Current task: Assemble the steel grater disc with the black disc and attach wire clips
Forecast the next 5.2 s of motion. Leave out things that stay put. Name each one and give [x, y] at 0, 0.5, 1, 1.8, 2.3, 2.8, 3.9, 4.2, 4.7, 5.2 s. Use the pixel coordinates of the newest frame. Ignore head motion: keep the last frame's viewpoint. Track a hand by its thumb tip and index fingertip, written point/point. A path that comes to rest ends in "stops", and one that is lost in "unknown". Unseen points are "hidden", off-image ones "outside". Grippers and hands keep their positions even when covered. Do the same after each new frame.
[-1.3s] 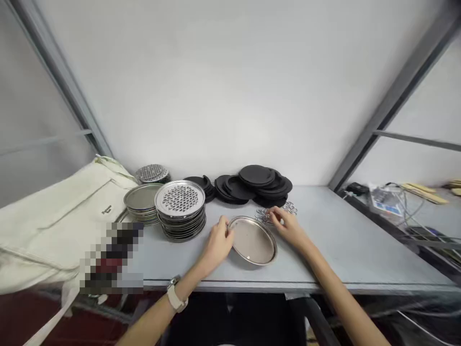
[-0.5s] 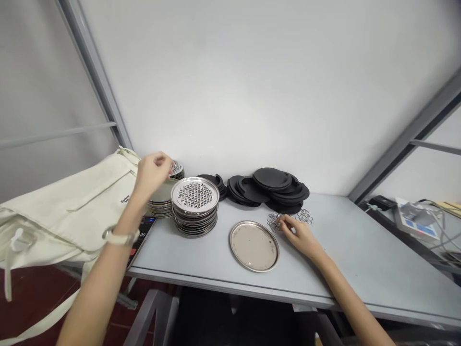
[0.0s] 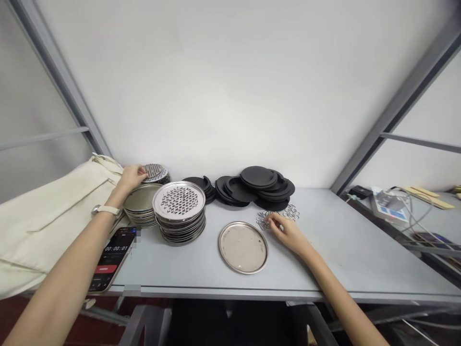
steel grater disc insert: [153, 172] [154, 172] [147, 163] [272, 231] [270, 250] [250, 241] [247, 243] stops
left hand: [148, 176]/[146, 175] [147, 177]/[149, 175] [151, 159]/[145, 159] [250, 234]/[260, 245] [242, 237]/[248, 239] [225, 226]/[224, 228] stops
right hand: [271, 220]/[269, 225] [272, 220]/[269, 224] [273, 220]/[272, 225] [285, 214]/[262, 228] [274, 228]/[267, 232] [257, 220]/[255, 220] [252, 232]/[249, 228] stops

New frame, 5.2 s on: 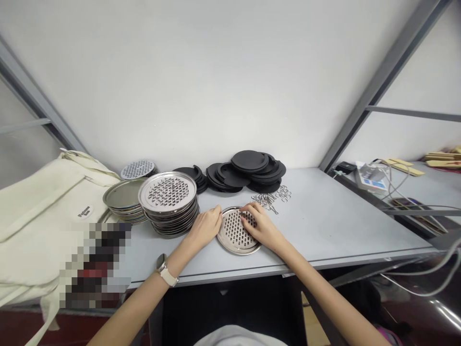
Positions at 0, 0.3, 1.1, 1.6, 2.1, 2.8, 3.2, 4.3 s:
left hand: [221, 215]/[221, 217] [220, 215]/[220, 217] [218, 218]/[220, 214] [234, 222]/[237, 213] [239, 229]/[246, 213] stops
right hand: [244, 218]/[239, 213] [243, 219]/[237, 213] [254, 210]/[247, 212] [248, 215]/[243, 216] [249, 212]/[242, 211] [251, 212]/[244, 207] [246, 207]/[246, 206] [242, 215]/[244, 210]

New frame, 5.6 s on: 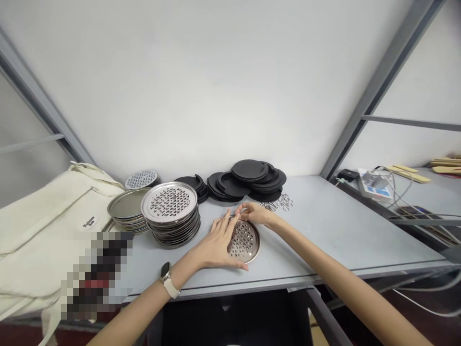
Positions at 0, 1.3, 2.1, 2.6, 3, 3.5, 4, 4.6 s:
right hand: [237, 218]/[237, 215] [244, 219]/[243, 221] [244, 219]/[241, 223] [245, 219]/[241, 223] stops

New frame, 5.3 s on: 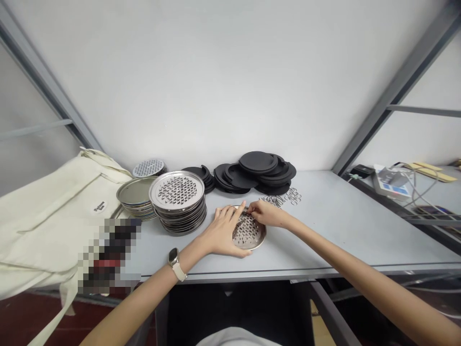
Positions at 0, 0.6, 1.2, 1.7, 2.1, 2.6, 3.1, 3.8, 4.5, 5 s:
left hand: [251, 257]/[247, 202] [250, 252]/[244, 199] [249, 251]/[244, 201] [250, 242]/[241, 200] [248, 250]/[237, 198] [246, 259]/[239, 199] unknown
right hand: [255, 214]/[249, 217] [247, 209]/[245, 212] [255, 200]/[252, 204] [259, 193]/[255, 186] [253, 201]/[246, 195] [248, 201]/[242, 196] [240, 219]/[238, 205] [243, 215]/[238, 201] [248, 205]/[246, 207] [251, 208]/[246, 206]

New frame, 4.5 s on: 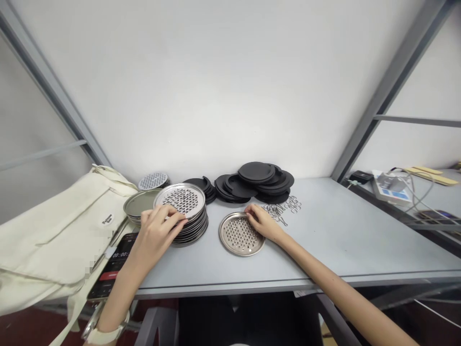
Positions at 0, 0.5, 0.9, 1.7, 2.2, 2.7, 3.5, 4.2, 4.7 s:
perforated steel lid: [180, 201] [180, 200] [202, 201] [242, 228] [243, 230] [241, 232] stops
left hand: [182, 220]/[185, 218] [181, 214]/[185, 212] [191, 228]/[194, 224] [223, 230]/[223, 233] [219, 236]/[220, 239] [218, 240]/[219, 242] [219, 242]/[221, 239] [227, 251]/[237, 233] [226, 252]/[238, 235]
right hand: [249, 214]/[247, 216] [251, 217]/[247, 216] [250, 210]/[249, 211] [257, 215]/[256, 216] [256, 217]/[256, 219] [257, 218]/[257, 221] [261, 219]/[258, 220] [259, 223]/[257, 223] [259, 224]/[254, 221]

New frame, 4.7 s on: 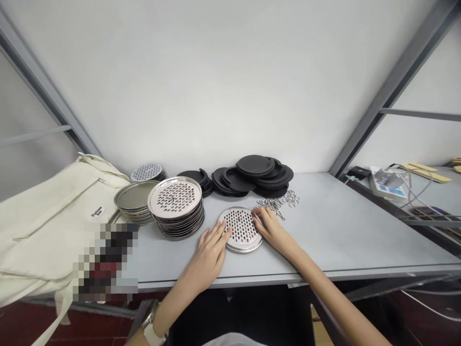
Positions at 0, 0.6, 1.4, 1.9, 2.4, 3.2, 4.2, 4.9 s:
round steel tray: [240, 234] [239, 233] [238, 234] [238, 234] [240, 233] [239, 233] [240, 230] [206, 246]
perforated steel lid: [240, 228] [239, 228] [238, 229] [238, 228] [240, 229] [239, 228] [240, 226] [206, 242]
black disc: [255, 164] [255, 164] [255, 164] [255, 164] [255, 164] [255, 161] [258, 201] [247, 213]
left hand: [221, 247]/[234, 229] [222, 247]/[235, 229] [220, 249]/[232, 226] [220, 248]/[228, 225] [219, 249]/[229, 227] [217, 249]/[227, 226] [238, 236]/[223, 224] [194, 243]/[179, 237]
right hand: [255, 219]/[251, 216] [248, 227]/[243, 214] [245, 238]/[241, 211] [244, 233]/[243, 210] [251, 223]/[250, 210] [253, 172]/[251, 166] [271, 230]/[261, 222] [269, 231]/[261, 225]

